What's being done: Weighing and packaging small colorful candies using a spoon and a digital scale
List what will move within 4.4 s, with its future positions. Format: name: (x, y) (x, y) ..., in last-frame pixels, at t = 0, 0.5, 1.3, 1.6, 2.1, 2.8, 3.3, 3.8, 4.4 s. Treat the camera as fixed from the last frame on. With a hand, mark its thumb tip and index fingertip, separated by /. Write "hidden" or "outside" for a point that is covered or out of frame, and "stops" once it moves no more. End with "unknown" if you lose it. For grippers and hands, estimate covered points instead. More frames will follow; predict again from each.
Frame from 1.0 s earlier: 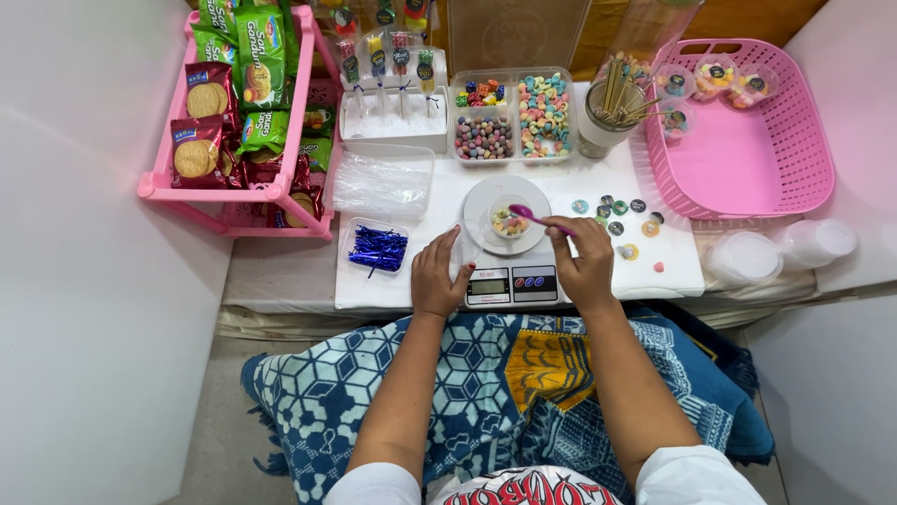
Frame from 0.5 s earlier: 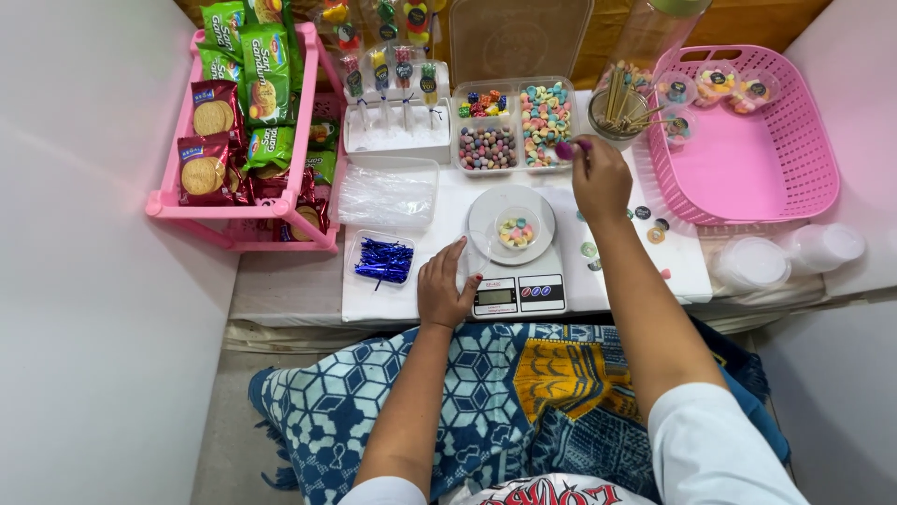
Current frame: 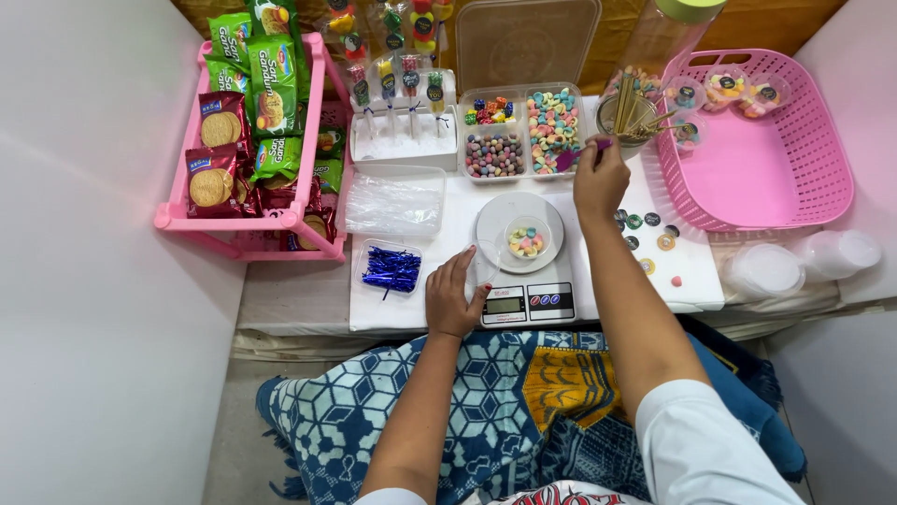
purple plastic spoon: (580, 153) (589, 171) (589, 217) (555, 244) (559, 245) (547, 258) (538, 236) (539, 245) (552, 236)
right hand: (596, 144)/(589, 145) (613, 179)/(613, 175) (622, 224)/(618, 218) (572, 252)/(564, 250) (577, 252)/(568, 251) (563, 262)/(555, 260) (539, 229)/(538, 225) (540, 247)/(536, 244) (552, 235)/(546, 235)

